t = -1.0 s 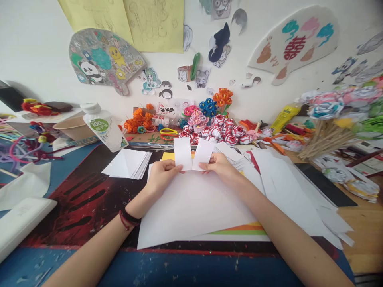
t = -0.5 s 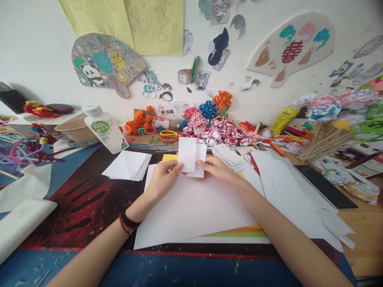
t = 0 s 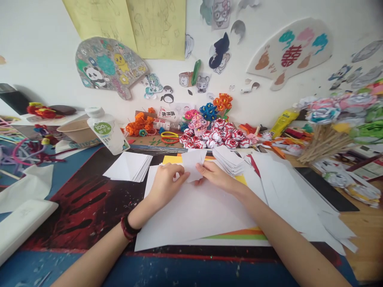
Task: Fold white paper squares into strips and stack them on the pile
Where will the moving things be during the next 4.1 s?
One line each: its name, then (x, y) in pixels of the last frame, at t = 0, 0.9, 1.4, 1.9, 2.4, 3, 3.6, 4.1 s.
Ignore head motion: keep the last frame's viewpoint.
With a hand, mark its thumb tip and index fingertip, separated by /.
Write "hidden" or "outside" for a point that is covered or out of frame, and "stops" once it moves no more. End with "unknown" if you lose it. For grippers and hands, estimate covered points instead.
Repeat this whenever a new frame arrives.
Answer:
white paper strip: (192, 165) (192, 163) (205, 145) (227, 156) (225, 155) (231, 157) stops
white paper strip: (195, 165) (193, 163) (205, 146) (227, 157) (224, 156) hidden hidden hidden
white paper square: (126, 166) (126, 166) (126, 166) (126, 166) (126, 164) (184, 169) (193, 170) (192, 175)
left hand: (188, 173)/(183, 180) (184, 168)/(181, 172) (173, 158)/(174, 158) (148, 163)/(144, 167) (142, 165)/(144, 167) (173, 156)/(171, 148) (187, 160)/(192, 160) (191, 165)/(190, 172)
right hand: (195, 164)/(192, 173) (195, 166)/(201, 174) (214, 152)/(213, 155) (236, 154)/(236, 157) (227, 150)/(224, 144) (193, 170)/(193, 170) (199, 163)/(198, 168) (194, 171)/(192, 167)

